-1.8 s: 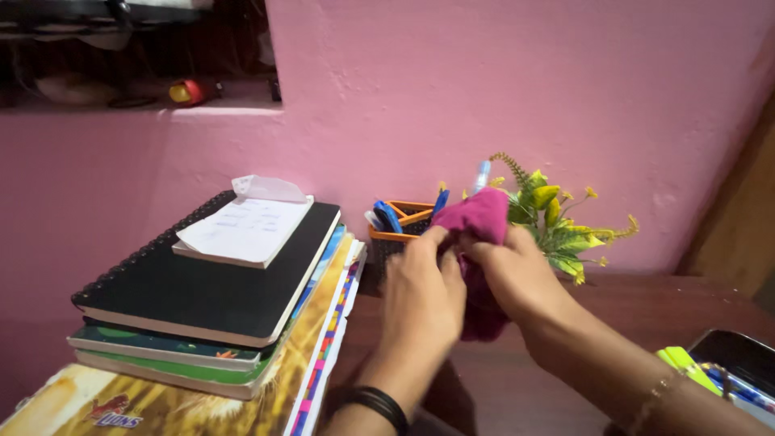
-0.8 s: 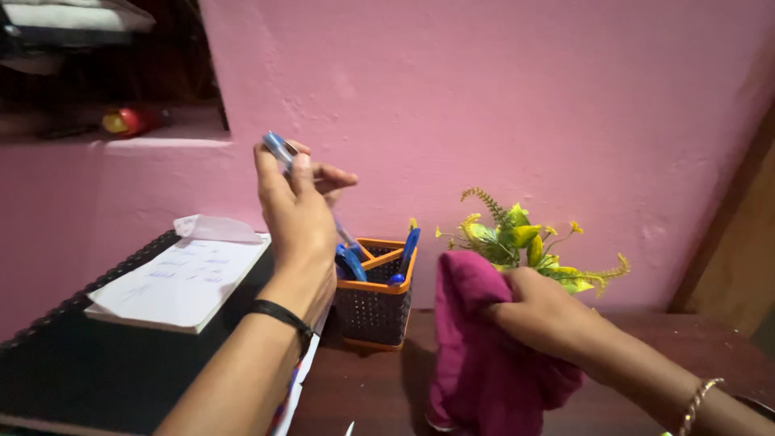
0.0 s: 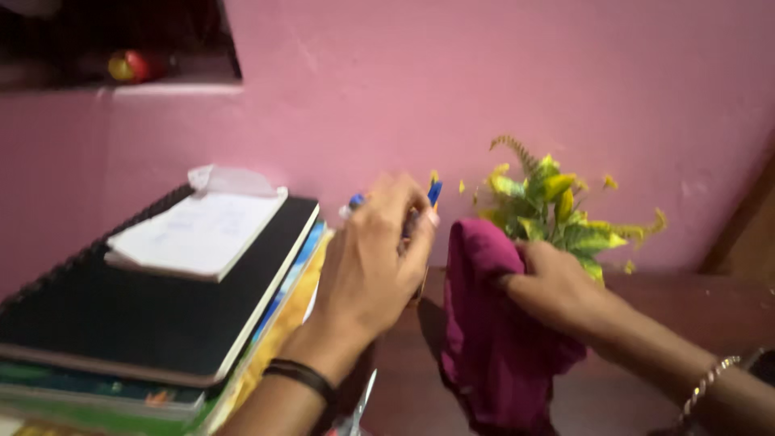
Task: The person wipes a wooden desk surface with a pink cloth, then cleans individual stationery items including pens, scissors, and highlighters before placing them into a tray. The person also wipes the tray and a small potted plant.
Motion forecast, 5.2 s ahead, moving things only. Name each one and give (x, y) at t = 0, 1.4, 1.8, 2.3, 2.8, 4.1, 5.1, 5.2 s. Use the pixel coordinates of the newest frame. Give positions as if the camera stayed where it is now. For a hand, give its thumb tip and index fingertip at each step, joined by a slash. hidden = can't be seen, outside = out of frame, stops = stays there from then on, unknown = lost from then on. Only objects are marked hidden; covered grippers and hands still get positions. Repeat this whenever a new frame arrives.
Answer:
pink cloth: (499, 333) (518, 242) (490, 307) (460, 349) (461, 275) (442, 276) (481, 306) (485, 312)
lavender pencil: hidden (522, 295) (505, 221) (314, 165) (307, 150) (331, 187) (357, 188) (357, 188)
left hand: (431, 225)/(422, 222) (501, 333)/(502, 342) (456, 295)/(453, 339) (283, 121)/(331, 123) (300, 107)/(332, 124) (335, 180)/(340, 173) outside/(421, 418) outside/(417, 421)
right hand: (503, 279)/(502, 262) (562, 221)/(551, 219) (493, 271)/(483, 289) (447, 298)/(464, 285) (433, 233)/(409, 190) (438, 242)/(415, 205) (493, 275)/(482, 229) (489, 284)/(487, 244)

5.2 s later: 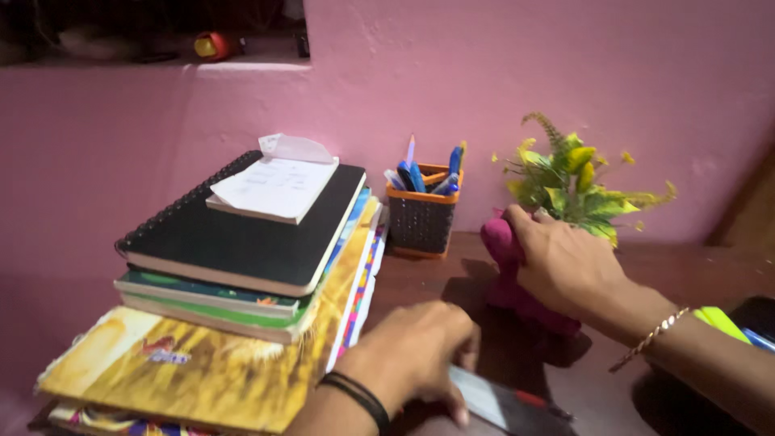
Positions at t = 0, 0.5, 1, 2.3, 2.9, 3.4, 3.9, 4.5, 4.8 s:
pink cloth: (515, 279) (530, 251) (518, 198) (575, 90) (531, 80) (512, 87) (502, 110) (483, 246) (530, 226)
clear plastic ruler: (490, 402) (502, 213) (547, 238) (552, 63) (461, 83) (404, 97) (396, 132) (405, 141) (405, 141)
red pen: (523, 397) (523, 397) (523, 397) hidden hidden hidden hidden (485, 337) (454, 235)
left hand: (455, 421)/(454, 365) (486, 253)/(479, 259) (539, 263)/(540, 288) (493, 119)/(473, 118) (442, 145)/(432, 117) (387, 123)/(382, 46) (389, 120)/(394, 115) (455, 332)/(451, 321) (439, 247)/(436, 241)
right hand: (520, 254)/(519, 219) (552, 213)/(515, 232) (546, 177)/(528, 187) (551, 49)/(527, 86) (490, 64)/(515, 63) (483, 95)/(516, 103) (473, 125)/(504, 129) (491, 209)/(518, 222) (576, 171)/(561, 198)

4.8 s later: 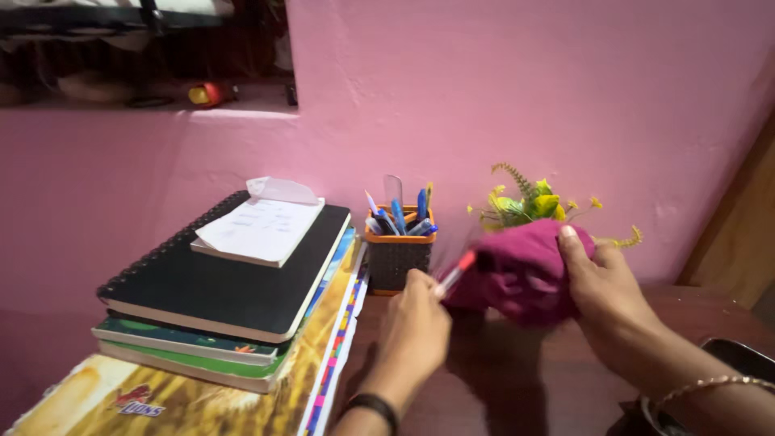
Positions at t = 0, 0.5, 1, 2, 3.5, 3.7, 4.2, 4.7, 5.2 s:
pink cloth: (523, 272) (545, 274) (498, 239) (474, 251) (473, 326) (487, 321) (501, 352) (499, 342) (485, 320)
red pen: (448, 281) (408, 267) (510, 285) (474, 208) hidden hidden hidden hidden hidden
orange-handled scissors: (391, 430) (391, 430) hidden hidden hidden hidden (398, 370) (404, 392) (478, 374)
left hand: (434, 292)/(431, 285) (399, 278)/(413, 285) (506, 281)/(514, 292) (474, 275)/(470, 262) (406, 222)/(392, 192) (440, 295)/(415, 286) (377, 382)/(381, 363) (387, 379)/(386, 358) (454, 343)/(453, 333)
right hand: (566, 221)/(553, 245) (581, 230)/(568, 237) (513, 225)/(503, 239) (476, 225)/(477, 240) (469, 287)/(487, 278) (465, 280)/(486, 279) (483, 321)/(503, 326) (496, 298)/(507, 320) (464, 289)/(462, 300)

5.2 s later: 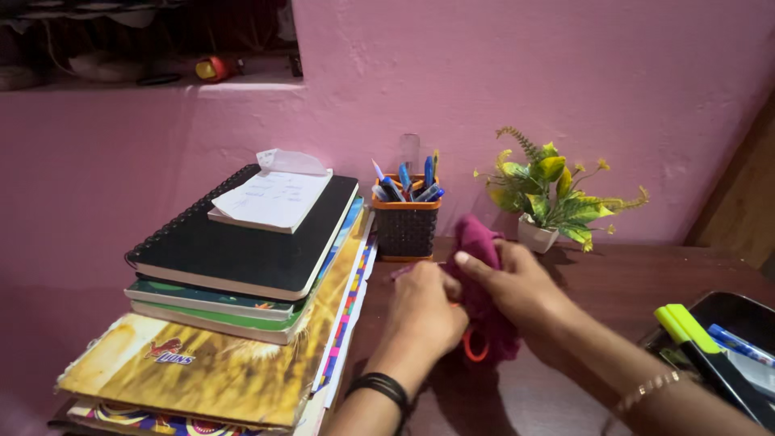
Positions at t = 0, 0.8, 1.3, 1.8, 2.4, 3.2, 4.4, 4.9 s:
pink cloth: (482, 285) (492, 300) (477, 269) (474, 289) (452, 106) (462, 263) (469, 267) (457, 255)
orange-handled scissors: (470, 333) (465, 276) (435, 233) (442, 234) (396, 124) (384, 139) (388, 160) (397, 166)
left hand: (452, 308)/(450, 299) (471, 260)/(465, 257) (427, 232)/(422, 230) (436, 178)/(450, 202) (410, 117)/(418, 96) (394, 165)/(392, 172) (372, 146)/(380, 128) (380, 146)/(392, 141)
right hand: (460, 255)/(459, 266) (479, 244)/(470, 259) (495, 212)/(475, 229) (462, 217)/(464, 222) (419, 164)/(414, 130) (480, 282)/(473, 271) (462, 263)/(458, 246) (475, 268)/(468, 256)

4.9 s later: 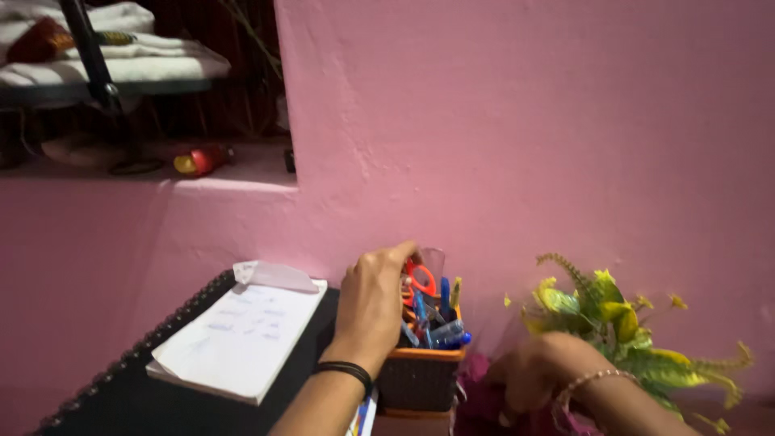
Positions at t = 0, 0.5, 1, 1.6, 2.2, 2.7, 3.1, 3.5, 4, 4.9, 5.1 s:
pink cloth: (487, 397) (482, 384) (487, 390) (501, 400) (534, 433) outside outside outside outside outside (716, 387)
orange-handled scissors: (418, 288) (424, 287) (419, 319) (445, 299) stops
left hand: (399, 267)/(413, 258) (398, 253)/(409, 252) (409, 271)/(414, 274) (388, 324)/(386, 314) (395, 421)/(406, 411) outside outside outside outside outside outside
right hand: (515, 426)/(498, 396) (525, 420)/(499, 397) (530, 413)/(494, 402) outside/(493, 423) outside/(495, 418) outside outside outside outside outside (713, 418)/(700, 385)

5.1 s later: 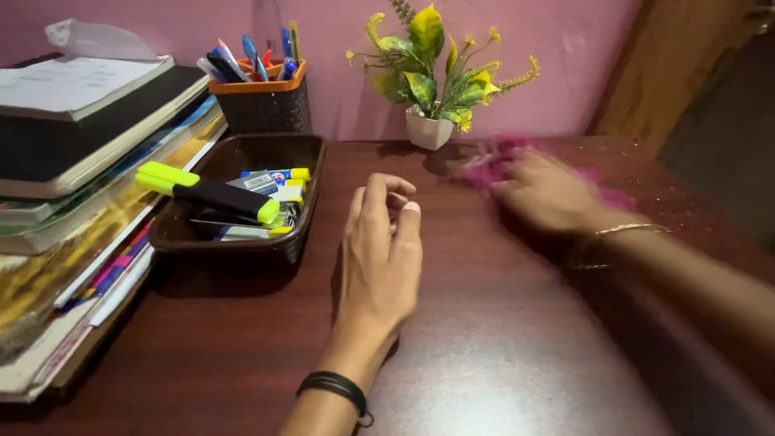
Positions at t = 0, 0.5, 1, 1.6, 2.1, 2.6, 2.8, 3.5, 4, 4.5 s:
pink cloth: (521, 172) (631, 198) (670, 227) (514, 312) outside (296, 417) (305, 402) outside outside (599, 271)
left hand: (410, 206)/(406, 195) (388, 185)/(385, 186) (333, 251)/(344, 240) (214, 356)/(235, 356) (144, 355)/(182, 343) outside/(45, 400) outside outside outside (298, 320)/(252, 249)
right hand: (512, 194)/(514, 177) (612, 214)/(618, 206) (642, 253)/(645, 246) (520, 363)/(508, 313) outside unknown

